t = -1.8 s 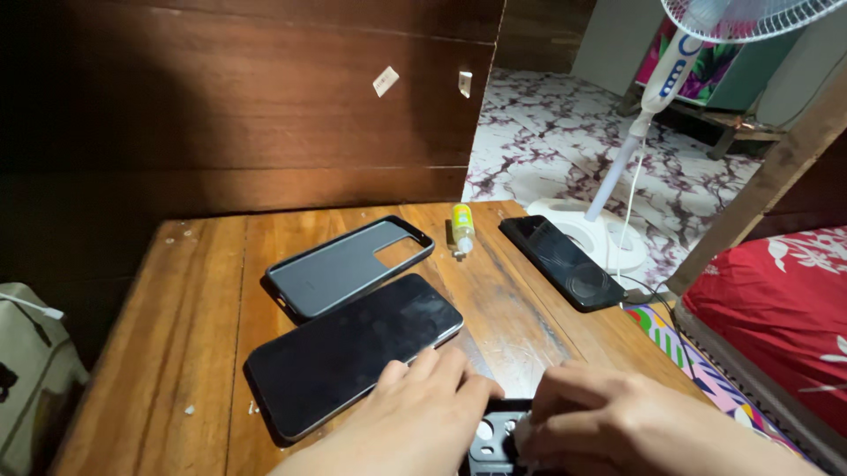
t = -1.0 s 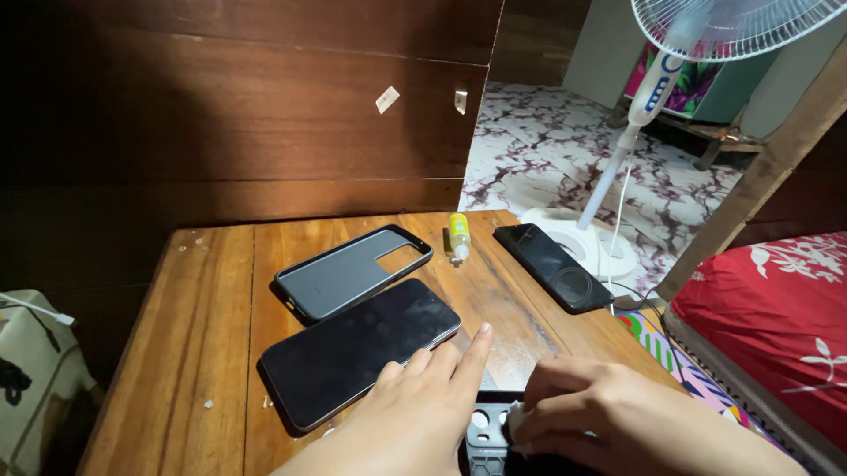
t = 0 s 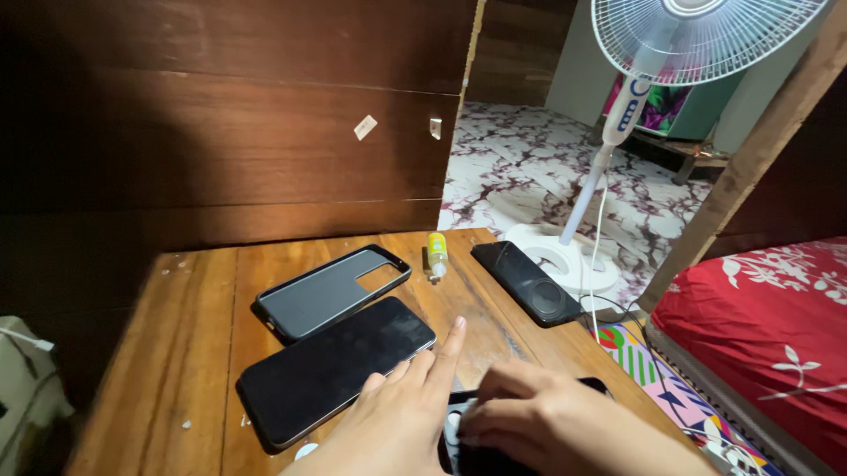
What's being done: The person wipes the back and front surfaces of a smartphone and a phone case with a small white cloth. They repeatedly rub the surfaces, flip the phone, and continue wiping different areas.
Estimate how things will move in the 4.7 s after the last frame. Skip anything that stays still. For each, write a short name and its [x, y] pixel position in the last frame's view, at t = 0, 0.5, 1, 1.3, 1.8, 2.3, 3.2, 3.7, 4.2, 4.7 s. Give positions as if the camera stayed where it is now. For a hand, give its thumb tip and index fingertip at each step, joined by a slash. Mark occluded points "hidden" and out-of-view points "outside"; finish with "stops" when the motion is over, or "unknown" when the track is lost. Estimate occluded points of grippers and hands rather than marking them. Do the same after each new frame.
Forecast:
gray and black patterned phone case: [519, 431] [510, 425] [524, 427] [524, 425] [508, 395] [513, 397] [539, 404] [527, 409] stops
small white cloth wad: [466, 423] [482, 405] [460, 403] [475, 401] [487, 370] [487, 372] [464, 373] [492, 377] [489, 391] [482, 394]
left hand: [448, 464]/[449, 318] outside/[455, 315] outside/[466, 296] outside/[461, 295] [495, 453]/[438, 308] [491, 456]/[448, 304] [487, 458]/[452, 299] [501, 471]/[458, 304] [409, 367]/[384, 330] [384, 380]/[367, 339]
right hand: [493, 448]/[473, 431] [504, 440]/[492, 430] [485, 436]/[469, 427] [498, 424]/[482, 417] [495, 391]/[485, 388] [500, 399]/[485, 392] [481, 401]/[470, 386] [513, 394]/[503, 388] [502, 402]/[497, 397] [500, 404]/[496, 399]

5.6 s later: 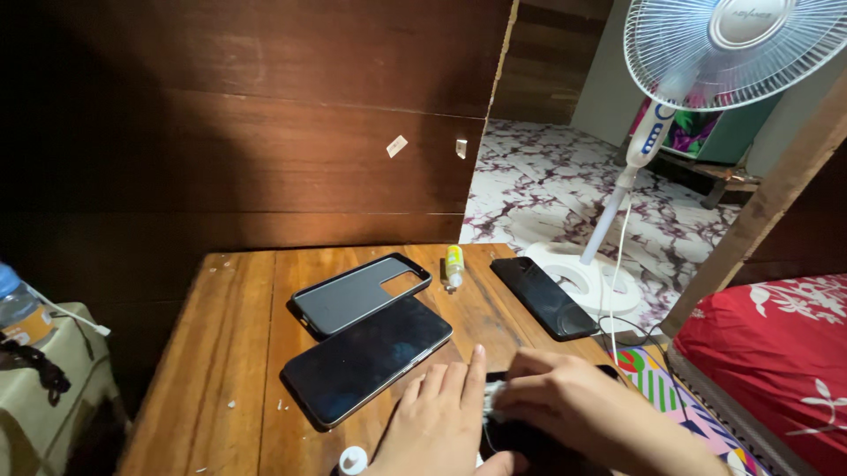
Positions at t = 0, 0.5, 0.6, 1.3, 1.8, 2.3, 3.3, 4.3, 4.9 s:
small white cloth wad: [495, 397] [522, 403] [504, 392] [521, 402] [510, 403] [493, 392] [492, 389] [519, 400] [528, 373]
left hand: [511, 466]/[469, 351] [522, 453]/[477, 363] [519, 454]/[476, 361] [518, 466]/[478, 366] [521, 465]/[479, 365] [508, 462]/[479, 363] [503, 465]/[476, 363] [518, 467]/[468, 315] [520, 466]/[481, 321]
right hand: [513, 420]/[502, 411] [522, 422]/[516, 416] [515, 417]/[509, 409] [521, 420]/[511, 415] [523, 420]/[515, 417] [518, 417]/[508, 410] [511, 433]/[486, 420] [532, 421]/[514, 417] [554, 397]/[525, 380]

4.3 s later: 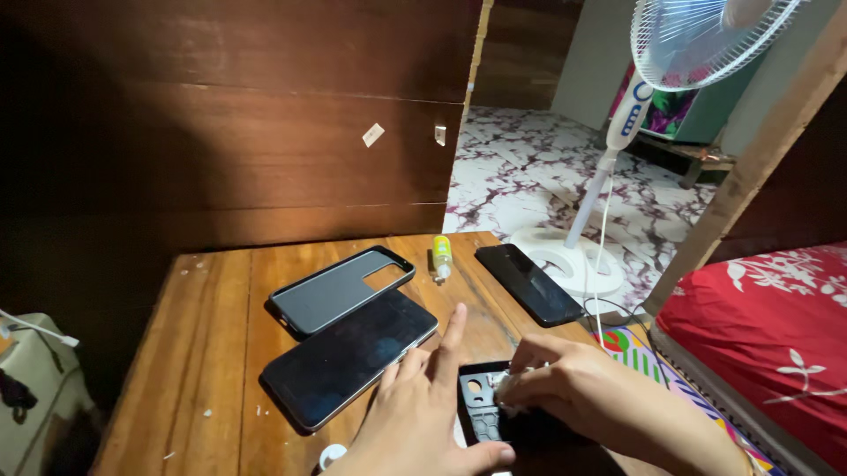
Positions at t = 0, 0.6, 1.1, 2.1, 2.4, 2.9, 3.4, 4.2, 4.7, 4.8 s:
gray and black patterned phone case: [527, 402] [524, 398] [531, 395] [522, 395] [531, 400] [511, 402] [507, 399] stops
small white cloth wad: [504, 389] [513, 361] [485, 381] [510, 352] [519, 331] [588, 339] [556, 333] [515, 326] [503, 340] [475, 391]
left hand: [505, 456]/[450, 306] [508, 455]/[463, 311] [504, 456]/[464, 313] [504, 451]/[460, 309] [513, 457]/[476, 323] [526, 445]/[455, 315] outside/[438, 330] [450, 413]/[450, 375] outside/[442, 369] outside/[442, 366]
right hand: [518, 409]/[500, 407] [539, 383]/[511, 368] [509, 432]/[477, 396] [528, 385]/[509, 375] [543, 347]/[530, 338] [592, 377]/[581, 335] [481, 421]/[483, 422] [526, 348]/[511, 342] [514, 367]/[509, 359] [491, 415]/[492, 403]

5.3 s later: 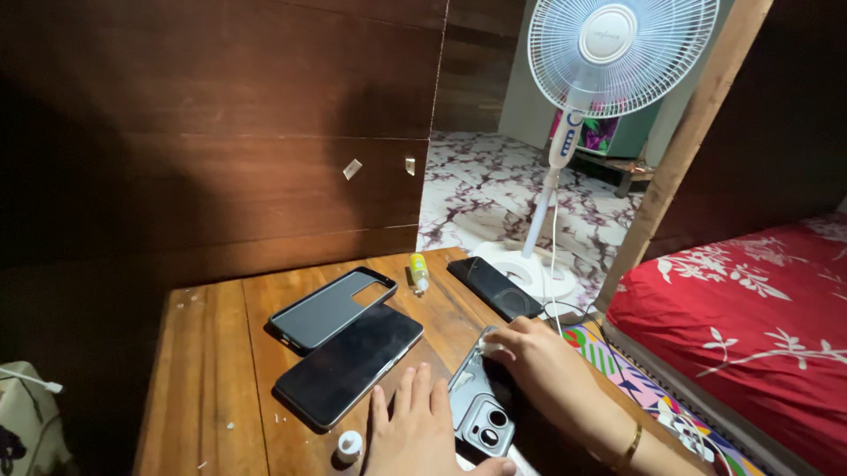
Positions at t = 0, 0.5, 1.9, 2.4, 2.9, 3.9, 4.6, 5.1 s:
left hand: [503, 469]/[428, 373] [503, 471]/[427, 372] [504, 469]/[431, 384] [501, 453]/[432, 376] [500, 453]/[431, 382] [503, 450]/[418, 372] [499, 447]/[413, 369] [493, 439]/[418, 370]
right hand: [494, 358]/[487, 348] [492, 365]/[488, 362] [483, 348]/[483, 343] [498, 371]/[490, 364] [465, 395]/[459, 392] [451, 392]/[454, 385] [458, 399]/[458, 395] [467, 408]/[450, 403]

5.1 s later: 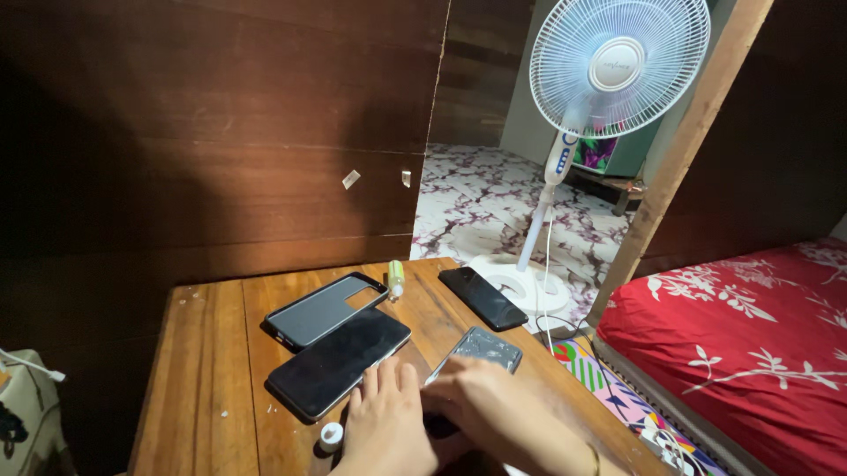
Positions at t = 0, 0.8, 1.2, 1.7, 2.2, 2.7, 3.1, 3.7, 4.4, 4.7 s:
small white cloth wad: hidden [470, 349] [480, 345] [474, 343] [492, 344] [479, 344] [469, 343] [465, 346] [461, 350] hidden
left hand: [474, 439]/[407, 371] [478, 442]/[410, 372] [478, 438]/[411, 372] [479, 438]/[414, 372] [477, 440]/[414, 377] [466, 431]/[412, 384] [467, 433]/[412, 362] [473, 433]/[413, 321] [469, 435]/[414, 322] [466, 427]/[407, 322]
right hand: [452, 409]/[436, 404] [474, 350]/[473, 354] [477, 351]/[474, 353] [472, 349]/[480, 348] [486, 349]/[494, 346] [493, 366]/[500, 364] [470, 348]/[476, 351] [442, 384]/[454, 384] [464, 359]/[482, 354] [452, 378]/[462, 368]

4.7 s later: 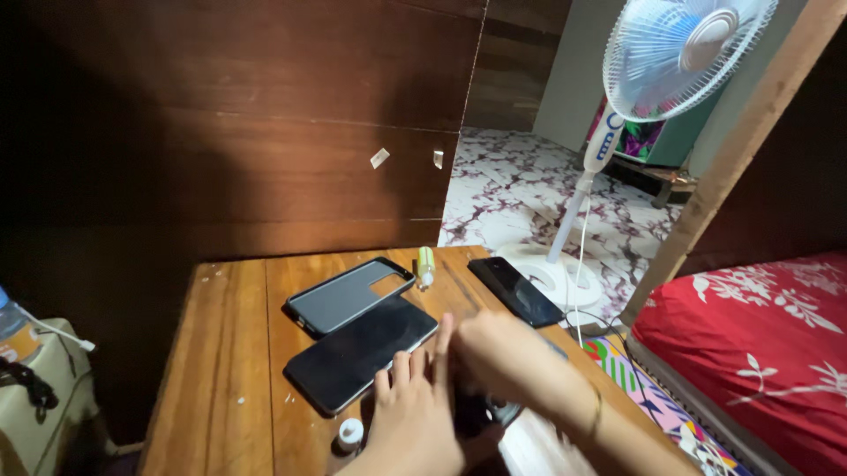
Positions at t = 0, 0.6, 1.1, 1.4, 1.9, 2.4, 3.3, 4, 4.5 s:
small white cloth wad: hidden hidden hidden [538, 365] [528, 361] [512, 359] hidden hidden hidden
left hand: [493, 431]/[432, 313] [437, 379]/[440, 307] [421, 362]/[436, 310] [396, 355]/[434, 318] [482, 431]/[436, 312] [486, 424]/[437, 299] [470, 428]/[429, 300] [481, 429]/[434, 305] [474, 430]/[435, 305]
right hand: [477, 375]/[489, 365] [461, 381]/[457, 368] [452, 370]/[442, 350] [527, 372]/[525, 363] [514, 367]/[519, 362] [493, 374]/[497, 364] [455, 368]/[450, 353] [488, 376]/[476, 370] [465, 377]/[465, 366]

